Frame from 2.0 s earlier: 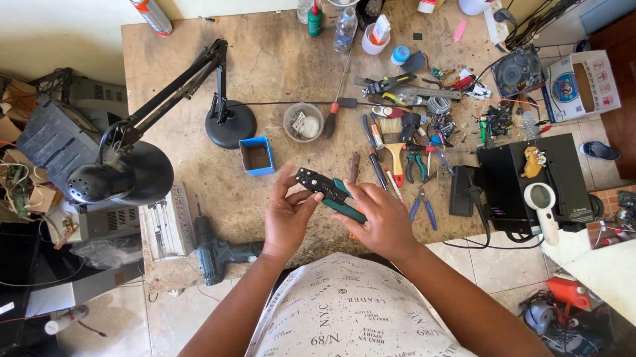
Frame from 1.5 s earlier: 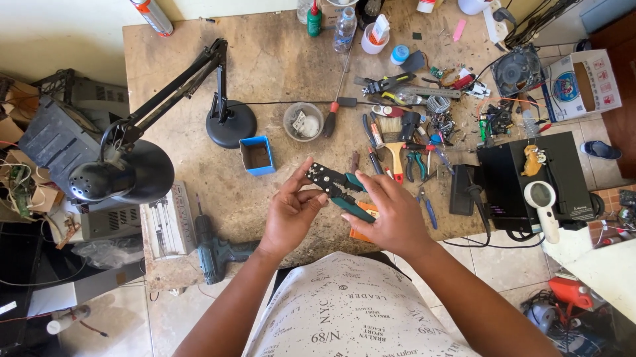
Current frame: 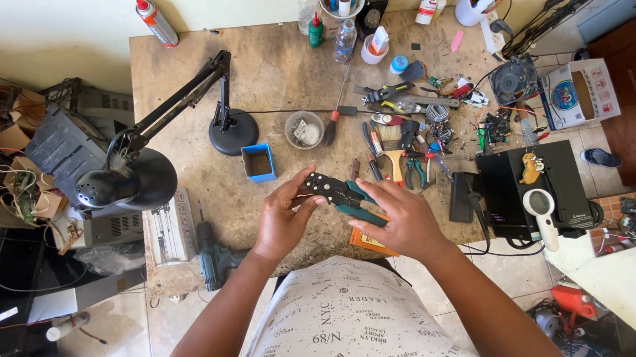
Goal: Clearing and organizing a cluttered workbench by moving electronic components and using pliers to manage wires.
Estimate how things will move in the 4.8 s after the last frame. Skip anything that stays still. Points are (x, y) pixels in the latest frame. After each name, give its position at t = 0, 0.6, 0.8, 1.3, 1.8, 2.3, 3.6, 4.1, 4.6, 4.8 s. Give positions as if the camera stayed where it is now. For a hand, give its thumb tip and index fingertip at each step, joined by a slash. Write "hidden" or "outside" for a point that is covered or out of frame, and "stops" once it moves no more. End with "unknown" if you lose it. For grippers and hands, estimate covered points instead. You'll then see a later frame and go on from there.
black wire stripper with teal handles: (340, 194) (334, 197) (333, 201) (334, 199) (302, 227) (278, 208) (279, 202) stops
black pen-shaped desoldering pump: (376, 171) (376, 171) (376, 171) (376, 171) (376, 171) (376, 171) (385, 176) (304, 202) hidden hidden
white and pink pen: (392, 186) (392, 186) (392, 186) (392, 186) (392, 186) (392, 186) (393, 188) (353, 203) (309, 219) (309, 219)
blue-handled cutters: (425, 213) (425, 213) (425, 213) (425, 213) (425, 213) (425, 213) (425, 213) (425, 213) (408, 212) (373, 215)
left hand: (321, 199)/(311, 167) (324, 209)/(306, 166) (319, 209)/(305, 172) (318, 205)/(304, 174) (313, 217)/(313, 222) (285, 216)/(267, 201) (322, 207)/(317, 192) (312, 217)/(303, 210) (303, 212)/(292, 190) (306, 217)/(296, 190)
right hand: (353, 222)/(356, 181) (347, 223)/(349, 185) (348, 226)/(348, 188) (351, 223)/(348, 185) (309, 250)/(314, 220) (401, 188)/(408, 182) (384, 199)/(391, 191) (365, 225)/(372, 214) (399, 221)/(413, 210) (369, 222)/(375, 210)

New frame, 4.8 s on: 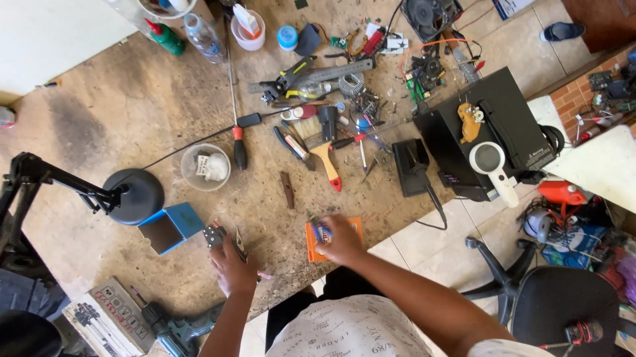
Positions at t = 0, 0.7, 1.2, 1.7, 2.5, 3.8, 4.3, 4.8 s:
blue-handled cutters: (321, 231) (271, 251) stops
black cylindrical nozzle: (328, 121) (329, 121) (321, 212) (365, 206) (372, 206) stops
left hand: (252, 258)/(230, 236) (255, 253)/(235, 235) (311, 196)/(307, 185) (304, 225)/(301, 220) (287, 226)/(284, 224) (532, 184)/(500, 153) (492, 140)/(464, 114) (477, 134)/(454, 112)
right hand: (317, 244)/(320, 226) (321, 133)/(338, 115) (328, 213)/(320, 203) (366, 216)/(366, 204) (388, 145)/(387, 146) (424, 96)/(427, 92) (413, 99)/(418, 95) (457, 45)/(461, 54)

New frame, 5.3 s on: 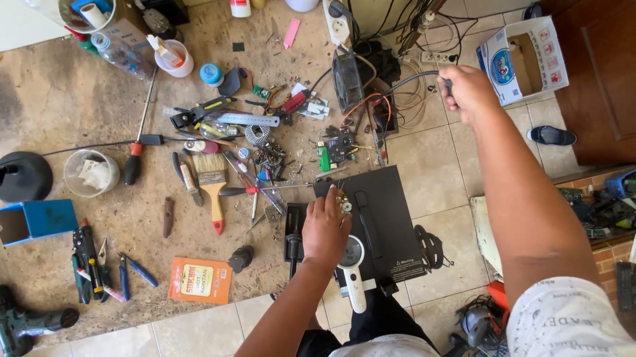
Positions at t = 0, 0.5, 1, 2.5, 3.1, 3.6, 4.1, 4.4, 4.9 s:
black power cable with plug: (422, 75) (312, 138) (307, 158) stops
black soldering station box: (372, 226) (372, 226) (372, 226) (411, 298) outside outside outside outside outside
white magnifying glass: (352, 268) (352, 268) (352, 268) outside outside outside outside outside outside
yellow-brown circuit piece: (343, 202) (343, 202) (343, 202) (398, 269) outside outside outside outside outside
black soldering iron stand with iron: (295, 233) (295, 233) (295, 233) (295, 233) (295, 233) (295, 233) (295, 227) (281, 231) (313, 298)
left hand: (347, 219)/(332, 187) (345, 220)/(321, 186) (320, 212)/(298, 198) (316, 310)/(324, 303) (404, 326)/outside (298, 271)/(302, 271) (308, 239)/(275, 225) (292, 231)/(260, 230) (318, 307)/(281, 292)
right hand: (441, 73)/(439, 82) (345, 146)/(342, 127) (382, 249)/(388, 230) (449, 306)/(449, 315) outside outside outside outside outside

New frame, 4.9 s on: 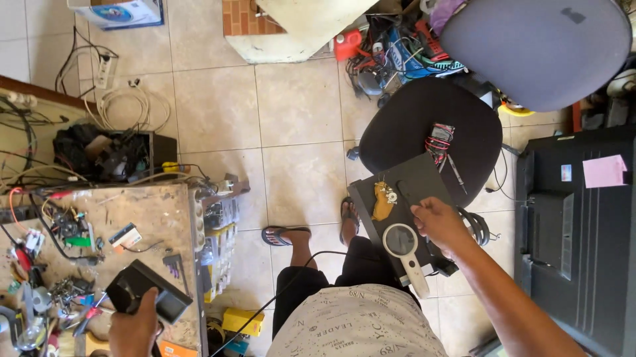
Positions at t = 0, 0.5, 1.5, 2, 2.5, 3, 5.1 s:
black soldering station box: (407, 213) (457, 225) (531, 326) (496, 294) (507, 279) (516, 285) hidden
white magnifying glass: (405, 253) (452, 264) (512, 320) (487, 280) (498, 271) (507, 277) hidden
yellow-brown circuit piece: (383, 199) (436, 209) (544, 306) (509, 282) (516, 270) (523, 275) hidden
black soldering iron stand with iron: (148, 293) (221, 240) (506, 267) (496, 258) (487, 260) (505, 295) hidden
left hand: (153, 290)/(137, 319) (231, 242)/(195, 258) (510, 281)/(494, 257) (497, 266)/(490, 249) (489, 268)/(482, 252) (506, 302)/(500, 286) unknown
right hand: (415, 207)/(416, 216) (461, 220)/(463, 230) (519, 323)/(511, 321) (485, 289)/(481, 287) (493, 275)/(490, 273) (470, 307)/(465, 301) (305, 237)/(303, 227)

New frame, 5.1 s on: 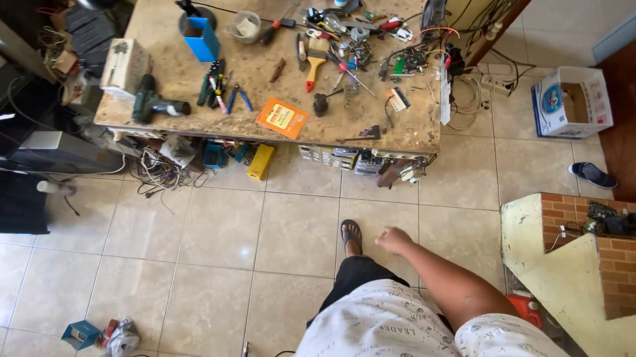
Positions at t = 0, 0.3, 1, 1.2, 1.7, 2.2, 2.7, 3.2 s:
purple screwdriver bits in black holder: (368, 134) (368, 134) (367, 132) (372, 108) (283, 115) (276, 121) (163, 92) (181, 100)
right hand: (375, 243)/(379, 242) (389, 172)/(386, 169) (373, 136)/(377, 128) (370, 114)/(379, 113) (287, 121)/(293, 118) (309, 136)/(316, 136) (355, 141)/(359, 149) (339, 137)/(343, 145)

